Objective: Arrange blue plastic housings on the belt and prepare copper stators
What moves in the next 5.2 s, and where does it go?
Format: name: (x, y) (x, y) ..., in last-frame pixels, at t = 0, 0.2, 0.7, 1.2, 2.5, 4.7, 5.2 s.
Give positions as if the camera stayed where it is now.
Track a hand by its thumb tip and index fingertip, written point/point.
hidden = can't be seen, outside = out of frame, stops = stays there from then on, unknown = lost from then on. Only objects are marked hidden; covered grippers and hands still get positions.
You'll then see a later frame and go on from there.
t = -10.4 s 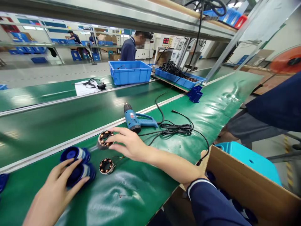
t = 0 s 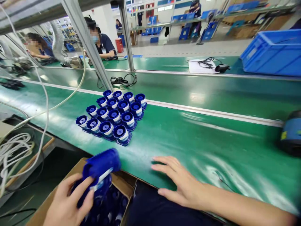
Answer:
blue plastic housing: (103, 164) (149, 148) (155, 136) (157, 140) (151, 103) stops
blue plastic housing: (94, 187) (140, 164) (153, 156) (160, 158) (148, 114) stops
left hand: (97, 188)/(100, 174) (147, 162)/(147, 153) (151, 163)/(159, 144) (167, 167)/(174, 136) (93, 193)/(90, 196) unknown
right hand: (161, 190)/(153, 167) (162, 173)/(161, 139) (168, 148)/(160, 123) (169, 151)/(167, 123) (160, 190)/(151, 176) (156, 185)/(148, 169) (156, 183)/(150, 168)

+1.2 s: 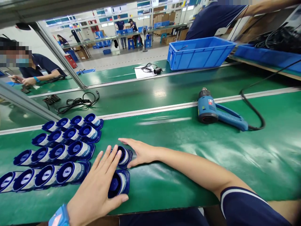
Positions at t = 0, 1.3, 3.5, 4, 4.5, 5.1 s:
blue plastic housing: (123, 156) (106, 121) stops
blue plastic housing: (118, 183) (104, 134) stops
blue plastic housing: hidden hidden hidden hidden (101, 217) (138, 157)
blue plastic housing: hidden hidden hidden hidden (73, 209) (110, 186)
left hand: (126, 190)/(121, 155) outside unknown
right hand: (128, 168)/(119, 140) (129, 219)/(117, 207) (123, 216)/(113, 200) (123, 213)/(114, 198) outside/(106, 195) (141, 168)/(133, 148)

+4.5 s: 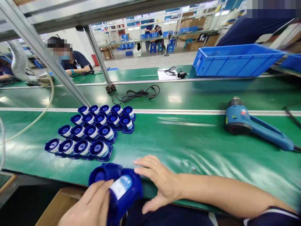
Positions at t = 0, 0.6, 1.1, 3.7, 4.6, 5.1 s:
blue plastic housing: (125, 190) (158, 150) (138, 146) hidden hidden hidden
blue plastic housing: (103, 177) (134, 167) (137, 169) hidden hidden hidden
black power cord with two copper stators: (135, 94) (135, 94) (135, 94) (157, 95) (224, 121) (194, 160)
left hand: (113, 187)/(117, 177) (134, 172)/(136, 154) (141, 175)/(132, 150) unknown
right hand: (143, 210)/(135, 171) (159, 161)/(154, 141) (138, 160)/(138, 140) (168, 91)/(169, 89) (284, 119)/(280, 95) (256, 172)/(252, 154)

